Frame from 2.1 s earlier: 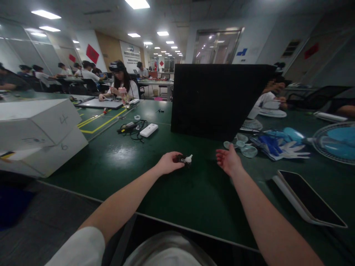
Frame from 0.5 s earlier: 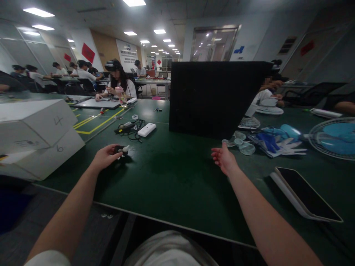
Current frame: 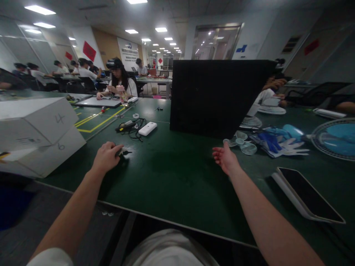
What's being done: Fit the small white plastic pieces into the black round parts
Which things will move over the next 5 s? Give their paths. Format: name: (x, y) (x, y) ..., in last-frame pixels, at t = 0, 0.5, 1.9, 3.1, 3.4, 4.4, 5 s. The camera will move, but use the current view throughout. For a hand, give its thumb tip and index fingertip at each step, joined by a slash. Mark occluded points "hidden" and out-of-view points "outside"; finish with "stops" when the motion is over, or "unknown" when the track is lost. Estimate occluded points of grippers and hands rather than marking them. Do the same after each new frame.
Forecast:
black round housing: (120, 153) (128, 146) hidden (176, 152) (172, 148) (179, 156) (179, 156)
white plastic piece with stem: (126, 152) (133, 145) (201, 159) hidden hidden (200, 159) (203, 157)
small white plastic gear: (133, 155) (133, 156) hidden (183, 162) (182, 160) (180, 156) (179, 157)
left hand: (118, 155)/(122, 145) (134, 148)/(131, 141) (200, 155)/(197, 146) (176, 158)/(178, 148) (171, 153)/(171, 144) (179, 161)/(179, 152) (178, 162)/(178, 152)
right hand: (225, 142)/(214, 149) (223, 142)/(212, 149) (223, 141)/(213, 149) (185, 164)/(185, 152) (183, 164)/(181, 163) (204, 153)/(204, 150) (202, 159)/(200, 157)

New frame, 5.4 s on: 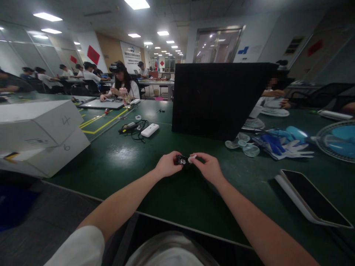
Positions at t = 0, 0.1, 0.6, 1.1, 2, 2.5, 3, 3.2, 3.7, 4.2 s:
black round housing: (181, 160) (182, 161) (181, 159) (181, 159) (141, 147) (128, 151) (132, 148) (133, 149) (149, 151) (205, 161)
white plastic piece with stem: (191, 159) (190, 160) (188, 159) (188, 159) (147, 146) (132, 153) (138, 150) hidden hidden hidden
left hand: (181, 166)/(182, 156) (182, 167)/(183, 157) (182, 165)/(182, 156) (183, 164)/(182, 155) (145, 150)/(143, 144) (130, 150)/(129, 143) (140, 148)/(133, 143) (140, 149)/(134, 145) (157, 153)/(154, 147) (211, 167)/(208, 160)
right hand: (192, 159)/(191, 156) (191, 160)/(190, 157) (207, 147)/(200, 148) (226, 145)/(209, 147) (224, 146)/(209, 148) (226, 146)/(209, 148) (225, 145)/(208, 148) (224, 145)/(208, 148) (231, 146)/(213, 146) (231, 145)/(215, 147)

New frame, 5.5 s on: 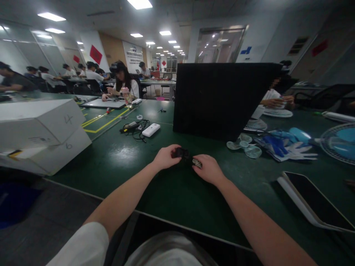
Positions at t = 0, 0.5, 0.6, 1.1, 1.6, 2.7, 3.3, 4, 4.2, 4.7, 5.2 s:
black round housing: (180, 153) (184, 157) (183, 157) (183, 158) (183, 156) (184, 160) (184, 159) (181, 157) (168, 154) (129, 146) (138, 149)
white plastic piece with stem: hidden hidden (201, 170) (202, 168) (203, 166) (192, 161) (192, 160) (190, 157) (176, 154) (135, 146) hidden
small white plastic gear: (196, 163) (196, 159) (196, 154) (188, 159) (185, 157) (185, 161) (186, 160) (183, 158) (169, 154) hidden hidden
left hand: (180, 159)/(181, 148) (182, 162)/(182, 151) (183, 163)/(183, 151) (187, 166)/(187, 155) (184, 162)/(183, 151) (186, 167)/(186, 156) (186, 166)/(186, 155) (184, 164)/(183, 153) (170, 159)/(170, 150) (133, 149)/(131, 141) (142, 153)/(139, 140)
right hand: (194, 166)/(192, 158) (196, 159)/(195, 157) (196, 157)/(196, 155) (193, 162)/(190, 160) (203, 168)/(200, 165) (194, 161)/(192, 161) (232, 147)/(216, 148) (232, 147)/(216, 148) (232, 147)/(216, 148) (232, 147)/(216, 148) (228, 146)/(215, 148)

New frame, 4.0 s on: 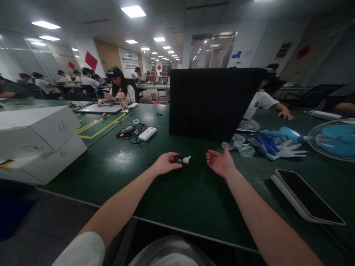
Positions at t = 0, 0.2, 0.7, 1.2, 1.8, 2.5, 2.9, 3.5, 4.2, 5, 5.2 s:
black round housing: (177, 160) (165, 157) (126, 150) (135, 153) (148, 151) (205, 166) (193, 149) (179, 162) (177, 157) (180, 161) (179, 161)
white plastic piece with stem: (186, 160) (172, 157) (131, 150) hidden hidden hidden (192, 163) stops
small white plastic gear: (180, 160) (166, 157) hidden hidden hidden hidden hidden (193, 161) (190, 163) (184, 162) (183, 162)
left hand: (180, 166)/(180, 155) (167, 162)/(167, 152) (130, 154)/(128, 145) (139, 157)/(135, 144) (156, 154)/(152, 149) (210, 176)/(206, 164) (201, 156)/(195, 146) (181, 169)/(183, 154) (176, 162)/(178, 151) (181, 167)/(182, 157) (181, 167)/(182, 157)
right hand: (226, 148)/(212, 149) (226, 148)/(212, 149) (226, 147)/(212, 149) (223, 146)/(210, 149) (222, 146)/(210, 150) (225, 146)/(211, 149) (217, 144)/(208, 148) (188, 167)/(187, 159) (192, 165)/(189, 164) (188, 167)/(185, 163) (187, 169)/(183, 164)

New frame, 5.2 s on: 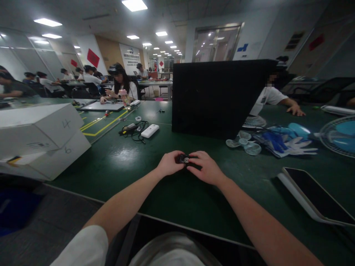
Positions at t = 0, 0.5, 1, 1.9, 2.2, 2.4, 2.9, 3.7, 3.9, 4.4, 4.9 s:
black round housing: (182, 159) (182, 158) (184, 159) (183, 162) (183, 162) (185, 160) (182, 157) (179, 158) (155, 155) (133, 149) (137, 154)
white plastic piece with stem: (195, 160) (195, 160) (195, 160) (192, 160) (191, 161) (192, 160) (189, 158) (186, 160) (163, 157) (139, 148) (136, 161)
small white plastic gear: (186, 160) (185, 158) (184, 159) (184, 163) (184, 163) (186, 161) (183, 158) (179, 159) (157, 156) hidden hidden
left hand: (184, 165)/(185, 155) (184, 164)/(184, 154) (184, 164)/(184, 154) (184, 167)/(185, 157) (185, 167)/(186, 158) (186, 167)/(186, 157) (184, 163)/(183, 153) (180, 164)/(180, 154) (158, 160)/(158, 151) (137, 150)/(134, 143) (133, 154)/(138, 148)
right hand: (190, 167)/(186, 161) (189, 167)/(184, 160) (211, 160)/(211, 159) (193, 159)/(193, 159) (194, 160)/(193, 159) (194, 160)/(194, 159) (231, 142)/(211, 146) stops

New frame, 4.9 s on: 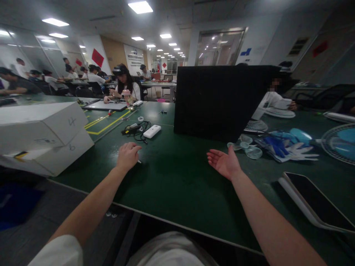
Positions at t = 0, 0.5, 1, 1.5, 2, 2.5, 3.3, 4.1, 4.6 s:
black round housing: (139, 153) (143, 159) (152, 159) (204, 160) (200, 157) (175, 152) (187, 159) stops
white plastic piece with stem: (138, 160) (148, 165) (157, 163) (215, 166) (207, 159) (207, 159) hidden hidden hidden
small white plastic gear: hidden hidden hidden hidden hidden hidden (196, 159) (188, 163) (188, 163)
left hand: (135, 153)/(140, 148) (150, 159)/(149, 156) (160, 160)/(156, 157) (212, 166)/(204, 163) (207, 156)/(201, 158) (181, 151)/(178, 147) (187, 166)/(188, 154) (187, 168)/(187, 158) (189, 169)/(189, 159)
right hand: (230, 146)/(213, 149) (230, 146)/(212, 149) (229, 146)/(213, 149) (229, 146)/(213, 150) (227, 145)/(211, 150) (195, 168)/(194, 160) (195, 161)/(194, 156) (191, 166)/(187, 164) (191, 167)/(188, 168)

